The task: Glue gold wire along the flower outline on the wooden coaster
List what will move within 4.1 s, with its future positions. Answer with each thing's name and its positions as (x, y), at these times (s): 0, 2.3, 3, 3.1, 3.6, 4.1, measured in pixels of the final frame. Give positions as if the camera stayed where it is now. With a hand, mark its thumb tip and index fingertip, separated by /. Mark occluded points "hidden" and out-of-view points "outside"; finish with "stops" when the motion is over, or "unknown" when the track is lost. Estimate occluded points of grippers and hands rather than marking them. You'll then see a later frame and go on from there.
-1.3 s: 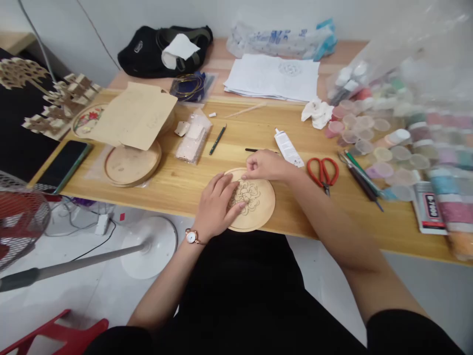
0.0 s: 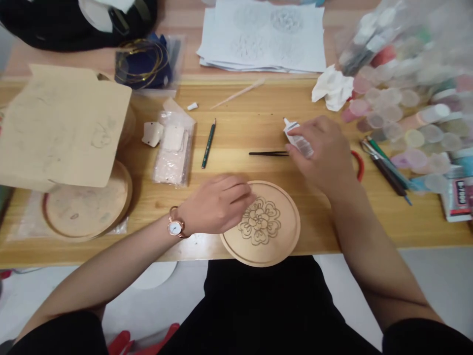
white B-7000 glue tube: (300, 141) hidden (308, 191) stops

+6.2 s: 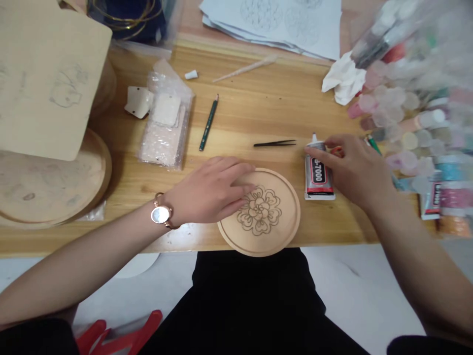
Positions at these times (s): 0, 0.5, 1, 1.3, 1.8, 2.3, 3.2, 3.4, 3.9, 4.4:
black tweezers: (275, 143) (274, 143) (296, 175) (293, 180) (289, 181) (287, 190) stops
right hand: (321, 159)/(304, 150) (281, 148)/(291, 152) (281, 187)/(278, 181) (277, 189)/(273, 180) (273, 190)/(268, 182) (272, 195)/(267, 187) stops

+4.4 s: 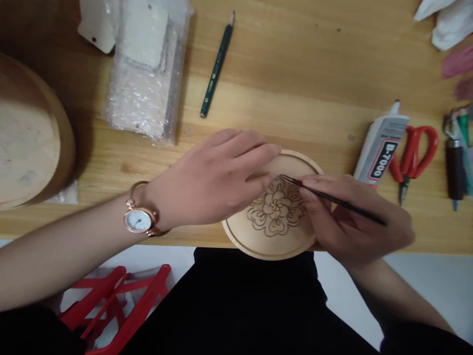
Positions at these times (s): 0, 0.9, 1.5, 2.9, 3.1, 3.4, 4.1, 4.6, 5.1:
left hand: (267, 191)/(268, 179) (263, 190)/(262, 178) (265, 190)/(263, 179) (265, 189)/(266, 179) (263, 189)/(266, 179) (263, 191)/(269, 181) (267, 202)/(271, 181) (269, 201)/(267, 180) (269, 197)/(265, 180)

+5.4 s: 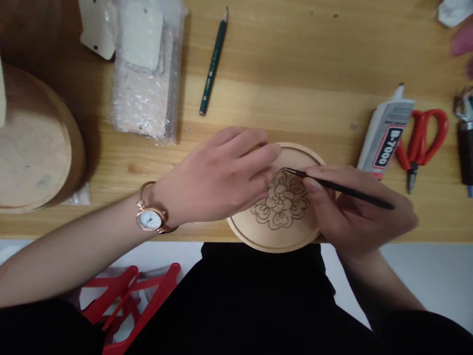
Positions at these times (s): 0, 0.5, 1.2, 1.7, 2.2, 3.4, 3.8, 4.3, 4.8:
black tweezers: (339, 187) (338, 187) (421, 210) (418, 232) (354, 190) (343, 194) stops
left hand: (271, 191)/(265, 174) (271, 191)/(266, 176) (277, 194)/(276, 176) (284, 205)/(281, 185) (290, 209)/(281, 189) (278, 199)/(279, 183) (280, 197)/(279, 184) (273, 193)/(279, 186) (277, 195)/(278, 186)
right hand: (301, 184)/(307, 172) (301, 185)/(307, 173) (363, 192)/(397, 182) (383, 221)/(389, 211) (323, 189)/(319, 184) (307, 195)/(307, 180) (306, 192)/(305, 179) (303, 192)/(303, 179) (302, 192)/(302, 178)

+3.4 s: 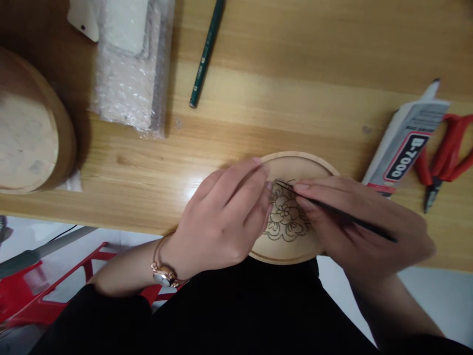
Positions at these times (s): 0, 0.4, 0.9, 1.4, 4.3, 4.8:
black tweezers: (336, 210) (337, 210) (336, 210) (334, 210) (354, 177) (357, 173)
left hand: (267, 205)/(270, 188) (269, 204)/(270, 189) (262, 198)/(269, 191) (266, 201)/(268, 191) (265, 196)/(270, 184) (261, 200)/(268, 179)
right hand: (299, 204)/(295, 190) (298, 201)/(294, 189) (296, 200)/(292, 189) (294, 200)/(290, 188) (344, 177)/(304, 176) unknown

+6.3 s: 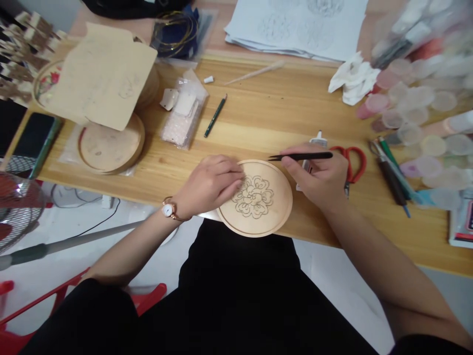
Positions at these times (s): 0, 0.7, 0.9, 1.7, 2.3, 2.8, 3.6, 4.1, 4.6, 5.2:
black tweezers: (300, 156) (302, 155) (302, 154) (295, 145) (291, 146) (288, 148) stops
left hand: (242, 184)/(246, 179) (243, 188)/(246, 181) (244, 189)/(248, 182) (244, 187)/(246, 182) (244, 187)/(244, 183) (242, 188)/(246, 183) (233, 188)/(239, 184) stops
right hand: (284, 159)/(281, 157) (288, 158)/(284, 157) (288, 158)/(284, 159) (285, 160)/(282, 141) (291, 158)/(278, 149) (287, 179)/(282, 181) (279, 196)/(275, 182) (306, 205)/(300, 191) (252, 187)/(245, 181) (249, 184)/(249, 183)

